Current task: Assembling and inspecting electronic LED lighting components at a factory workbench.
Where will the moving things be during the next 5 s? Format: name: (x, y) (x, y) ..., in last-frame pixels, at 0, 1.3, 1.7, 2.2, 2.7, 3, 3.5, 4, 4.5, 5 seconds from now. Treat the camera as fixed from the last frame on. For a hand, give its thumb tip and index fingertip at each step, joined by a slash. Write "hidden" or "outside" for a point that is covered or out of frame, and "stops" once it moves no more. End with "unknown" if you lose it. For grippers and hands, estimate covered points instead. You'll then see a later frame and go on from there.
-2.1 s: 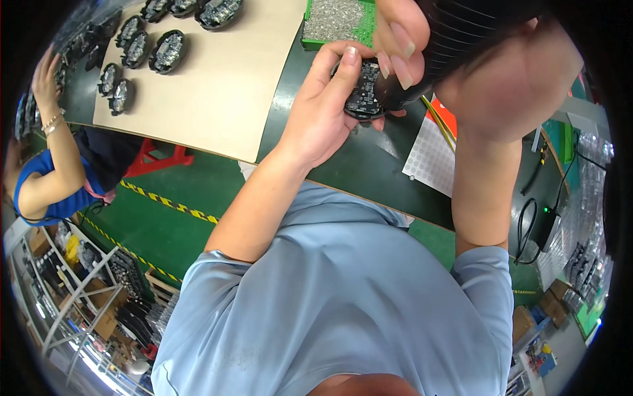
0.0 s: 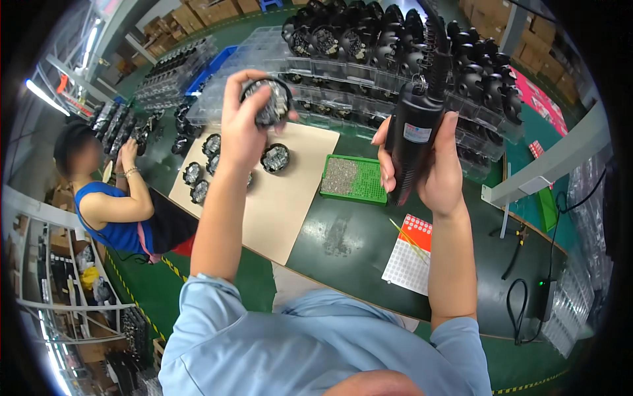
black electric screwdriver: (413, 134) (417, 158) (386, 189) (403, 208) (409, 173) stops
red and white sticker sheet: (410, 255) (410, 255) (410, 255) (410, 255) (417, 251) (420, 255) (461, 262) (468, 267) stops
thin yellow sticks: (408, 239) (408, 239) (408, 239) (408, 239) (411, 234) (409, 238) (449, 247) (454, 250) stops
left hand: (266, 90)/(266, 75) (300, 211)/(300, 202) (338, 256)/(340, 238) stops
right hand: (456, 108)/(377, 141) (445, 126)/(371, 145) (449, 171)/(380, 149) (439, 215)/(417, 168) (436, 238)/(443, 230) (415, 244)/(427, 230) (448, 266)/(456, 245) (460, 228)/(461, 217) (454, 225)/(453, 216) (461, 216)/(460, 207)

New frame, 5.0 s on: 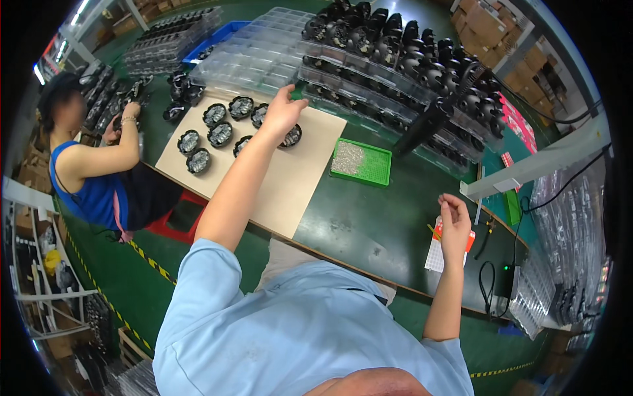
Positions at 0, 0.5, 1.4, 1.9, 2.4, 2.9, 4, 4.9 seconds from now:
empty clear plastic tray: (252, 53) (254, 53) (210, 33) (246, 95) (474, 206) (530, 317) (533, 300) (537, 301)
left hand: (309, 100)/(294, 87) (229, 79)/(195, 82) (174, 73)/(177, 71) (231, 264)/(227, 247) (326, 275)/(329, 244) (388, 264)/(391, 256) (384, 267)/(388, 264) (260, 79)/(270, 79)
right hand: (444, 204)/(443, 197) (436, 217)/(435, 212) (377, 254)/(374, 248) (283, 234)/(290, 164) (471, 334)/(495, 304) (524, 360)/(523, 350) (514, 327)/(517, 327) (388, 173)/(401, 150)

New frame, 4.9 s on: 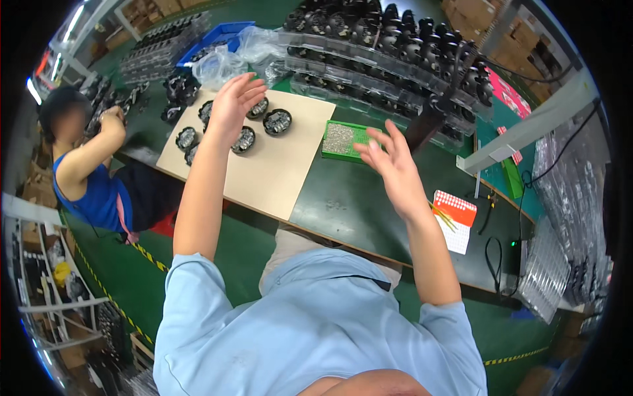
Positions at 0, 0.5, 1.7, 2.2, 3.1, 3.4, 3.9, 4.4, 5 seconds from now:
black electric screwdriver: (425, 123) (425, 123) (452, 145) (517, 133) hidden hidden hidden hidden hidden
left hand: (245, 75)/(255, 74) (272, 48)/(279, 58) (437, 170)/(451, 125) (474, 176)/(479, 138) unknown
right hand: (373, 146)/(387, 125) (397, 124)/(424, 116) (448, 136)/(450, 126) (546, 116)/(536, 95) unknown

